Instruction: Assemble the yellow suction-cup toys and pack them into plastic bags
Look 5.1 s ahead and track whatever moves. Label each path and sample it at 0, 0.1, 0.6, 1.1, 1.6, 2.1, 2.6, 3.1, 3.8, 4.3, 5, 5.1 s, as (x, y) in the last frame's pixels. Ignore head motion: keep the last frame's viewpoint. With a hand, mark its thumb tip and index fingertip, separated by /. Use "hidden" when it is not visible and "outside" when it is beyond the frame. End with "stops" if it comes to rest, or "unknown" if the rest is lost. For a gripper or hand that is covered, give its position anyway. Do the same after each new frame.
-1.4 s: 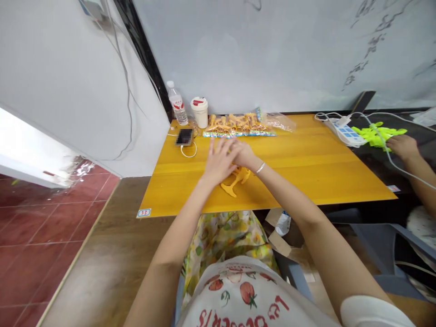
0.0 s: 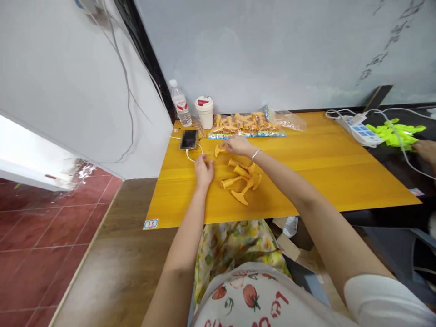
yellow T-handle corkscrew: (236, 164) (236, 164) (238, 160) (223, 148) (220, 154) (226, 159) (230, 160) stops
yellow T-handle corkscrew: (255, 177) (255, 177) (255, 177) (255, 177) (255, 177) (255, 177) (255, 177) (248, 171) (236, 169) (232, 168) (228, 173) (228, 173)
yellow T-handle corkscrew: (233, 180) (233, 180) (233, 180) (233, 180) (233, 180) (233, 180) (233, 180) (233, 180) (233, 180) (233, 180) (230, 171) (240, 163)
left hand: (210, 162)/(207, 156) (210, 162)/(207, 156) (210, 162)/(207, 157) (209, 162)/(206, 157) (214, 160)/(213, 154) (217, 163)/(220, 160) (216, 164)/(221, 162) (213, 163)/(217, 159) (212, 161)/(215, 159) stops
right hand: (225, 149)/(222, 146) (225, 156)/(225, 153) (241, 164)/(240, 160) (229, 153)/(227, 146) (221, 153)/(224, 151) (233, 160)/(232, 155) (238, 158)/(235, 153) (247, 174)/(243, 163) (239, 160)/(247, 158) (236, 165)/(238, 157) (236, 176)/(230, 168) (236, 168)/(236, 159)

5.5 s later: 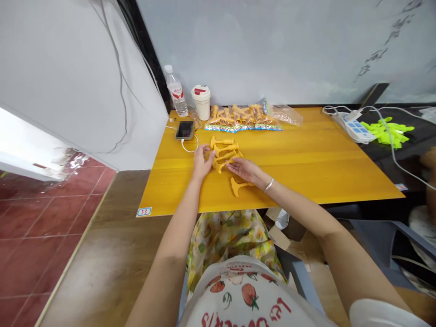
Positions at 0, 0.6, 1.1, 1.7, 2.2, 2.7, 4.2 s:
yellow T-handle corkscrew: (226, 148) (226, 148) (226, 148) (226, 148) (217, 150) (216, 150) (229, 150)
yellow T-handle corkscrew: (223, 157) (223, 157) (223, 157) (223, 157) (223, 157) (224, 160) (240, 155)
yellow T-handle corkscrew: (243, 184) (243, 184) (228, 182) (226, 176) (225, 176) (220, 169) (227, 173)
left hand: (214, 152)/(208, 146) (223, 166)/(218, 147) (213, 156)/(209, 143) (206, 151)/(197, 140) (237, 186)/(225, 175) (217, 156)/(208, 153) (221, 155)/(213, 144)
right hand: (231, 161)/(232, 159) (248, 168)/(244, 161) (232, 184)/(228, 183) (295, 97)/(295, 72) (216, 147)/(212, 143) (224, 152)/(225, 150) (237, 150)/(235, 144)

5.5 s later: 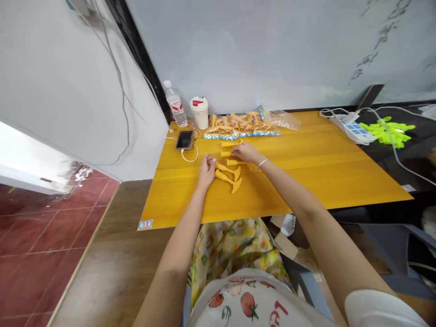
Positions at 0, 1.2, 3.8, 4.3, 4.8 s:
yellow T-handle corkscrew: (228, 180) (228, 180) (228, 180) (228, 180) (236, 175)
left hand: (215, 158)/(211, 153) (216, 161)/(213, 156) (215, 160)/(212, 155) (213, 165)/(215, 158) (227, 175)/(231, 170)
right hand: (234, 154)/(232, 153) (232, 166)/(231, 162) unknown

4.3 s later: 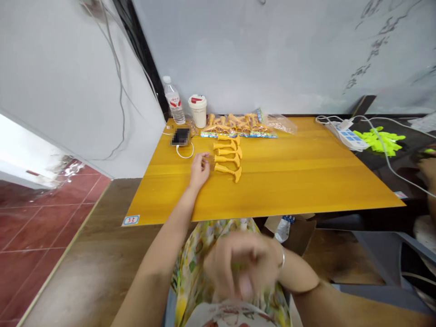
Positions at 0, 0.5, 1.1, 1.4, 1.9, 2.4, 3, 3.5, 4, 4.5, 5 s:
yellow T-handle corkscrew: (228, 170) (230, 171) (233, 168) (227, 169) (224, 167) (223, 160) (258, 144) (258, 147) (256, 150) (235, 173) (227, 187)
yellow plastic corkscrew sleeve: (220, 167) (222, 171) (222, 166) (218, 169) (214, 166) (213, 161) (203, 157) (206, 163) (206, 163) (206, 163) (212, 170)
left hand: (207, 162)/(209, 155) (220, 173)/(225, 168) (220, 164)/(220, 164) (213, 158)/(210, 170) (210, 155)/(211, 164) (206, 154)/(209, 162) (196, 154)/(198, 158) (199, 159)/(202, 161) (199, 159)/(201, 160) (200, 160)/(202, 159) (206, 166)/(208, 164)

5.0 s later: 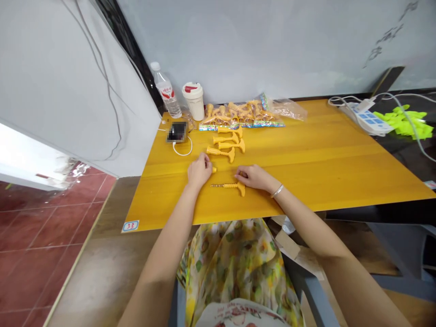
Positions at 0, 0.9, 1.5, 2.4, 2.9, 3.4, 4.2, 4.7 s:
yellow T-handle corkscrew: (221, 153) (221, 156) (224, 154) (229, 164) (230, 163) (232, 165) (233, 165) (234, 171)
yellow plastic corkscrew sleeve: (213, 151) (213, 153) (208, 152) (206, 166) (208, 170) (204, 167) hidden hidden
left hand: (207, 163)/(209, 160) (211, 154)/(213, 150) (198, 144)/(205, 152) (212, 159)/(201, 167) (214, 186)/(216, 163) (205, 178)/(209, 167) (224, 166)/(228, 166) (222, 171)/(225, 171)
right hand: (236, 177)/(237, 178) (232, 153)/(233, 146) (236, 155)/(228, 158) (237, 162)/(244, 165) (235, 163)/(236, 160) (238, 157)/(238, 156) (240, 153)/(241, 146) (242, 150)/(243, 143)

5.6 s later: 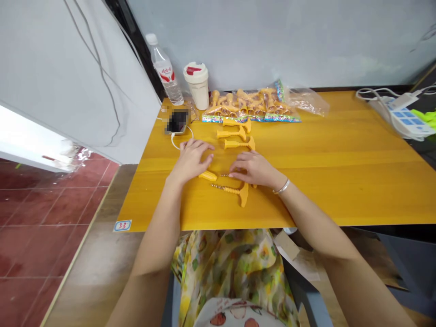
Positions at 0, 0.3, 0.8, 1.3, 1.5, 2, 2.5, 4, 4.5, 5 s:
yellow T-handle corkscrew: (240, 144) (240, 144) (240, 144) (240, 144) (240, 144) (241, 145) (233, 146) (238, 157) (239, 163) (241, 165)
yellow plastic corkscrew sleeve: (208, 175) (207, 174) (200, 166) (205, 168) stops
yellow plastic corkscrew sleeve: (231, 144) (231, 144) (231, 144) (231, 144) (231, 144) (233, 145) (218, 147) (207, 151) (208, 151) hidden
left hand: (212, 156)/(214, 151) (205, 148)/(208, 146) (197, 136)/(204, 144) (201, 137)/(207, 142) (199, 137)/(205, 139) (212, 145)/(207, 129) (222, 151)/(221, 144) (205, 148)/(204, 149) (207, 148)/(207, 147) (221, 140)/(226, 132)
right hand: (230, 176)/(232, 173) (211, 179)/(214, 170) (206, 165)/(208, 160) (230, 176)/(232, 175) (233, 162)/(232, 161) (245, 149)/(249, 144) (238, 146)/(239, 132) (243, 153)/(243, 149) (244, 161)/(241, 162) (249, 148)/(245, 146)

